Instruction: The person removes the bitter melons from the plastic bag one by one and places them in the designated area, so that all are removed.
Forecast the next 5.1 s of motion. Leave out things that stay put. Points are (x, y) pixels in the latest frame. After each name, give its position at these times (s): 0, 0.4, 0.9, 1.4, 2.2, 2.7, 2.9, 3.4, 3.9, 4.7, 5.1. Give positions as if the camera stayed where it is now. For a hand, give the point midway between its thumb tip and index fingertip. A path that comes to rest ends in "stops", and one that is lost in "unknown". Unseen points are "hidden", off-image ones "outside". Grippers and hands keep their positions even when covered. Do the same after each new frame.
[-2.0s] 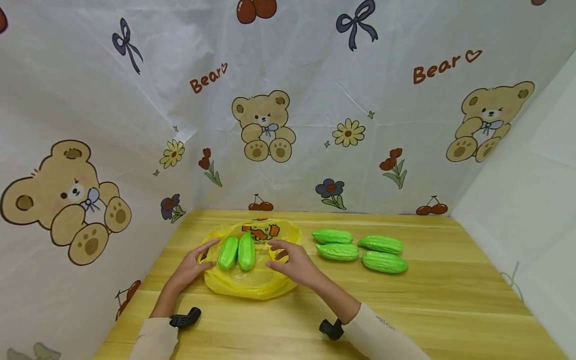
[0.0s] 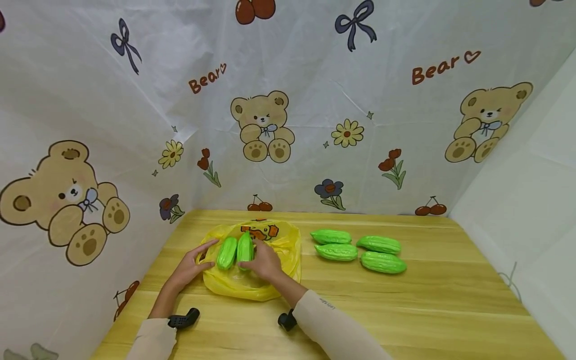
green bitter melon: (245, 251) (245, 250) (245, 248) (245, 247) (245, 244) (245, 246) (247, 245) (249, 245) (251, 253) (272, 263) (288, 269)
right hand: (248, 253) (248, 253) (248, 252) (250, 251) (251, 249) (252, 250) (253, 250) (256, 249) (259, 257) (282, 268) (300, 273)

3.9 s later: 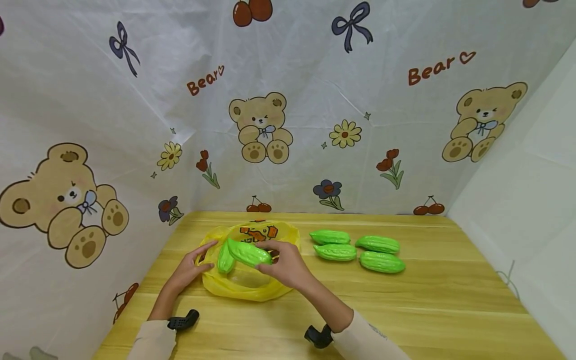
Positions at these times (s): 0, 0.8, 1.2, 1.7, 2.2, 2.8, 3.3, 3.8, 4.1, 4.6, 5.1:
green bitter melon: (250, 254) (271, 264) (287, 269) (300, 271) (314, 271) (326, 273) (331, 273) (332, 275) stops
right hand: (258, 258) (281, 268) (299, 273) (316, 273) (328, 274) (341, 274) (347, 273) (347, 274) stops

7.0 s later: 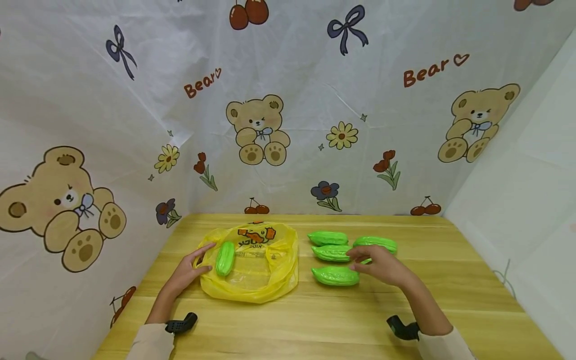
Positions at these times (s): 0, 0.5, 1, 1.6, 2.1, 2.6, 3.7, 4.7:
right hand: (352, 263) (342, 264) (329, 263) (304, 262) (285, 259) (268, 254) (236, 256) (233, 258)

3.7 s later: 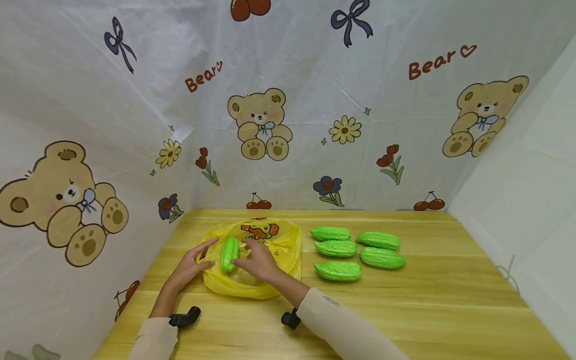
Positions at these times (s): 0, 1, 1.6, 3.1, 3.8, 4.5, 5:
green bitter melon: (229, 254) (234, 251) (236, 249) (254, 247) (264, 248) (277, 247) (290, 248)
right hand: (238, 252) (236, 254) (242, 251) (261, 247) (274, 248) (290, 246) (304, 248)

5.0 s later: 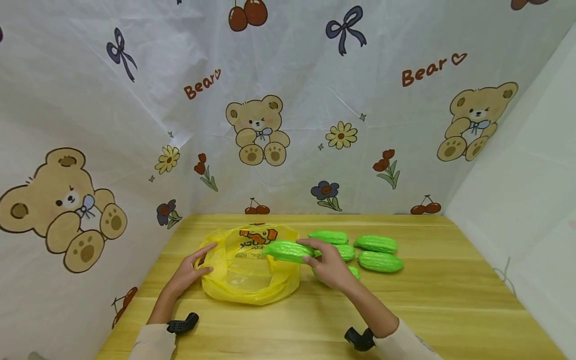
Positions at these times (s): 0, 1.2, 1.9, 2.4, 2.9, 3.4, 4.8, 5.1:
green bitter melon: (288, 252) (315, 259) (337, 260) (350, 264) (362, 264) (371, 264) (393, 275) (396, 278)
right hand: (302, 252) (330, 259) (353, 261) (365, 265) (378, 265) (387, 265) (410, 274) (412, 278)

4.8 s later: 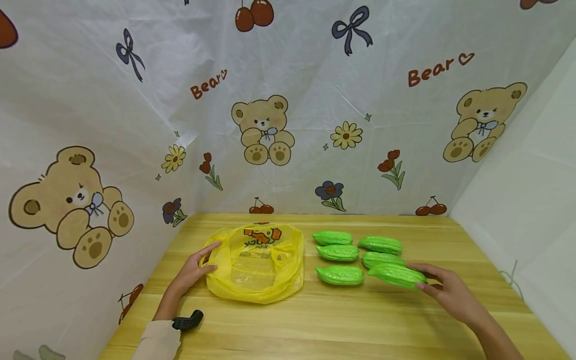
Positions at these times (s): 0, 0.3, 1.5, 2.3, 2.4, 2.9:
right hand: (415, 275) (417, 279) (415, 285) (413, 285) stops

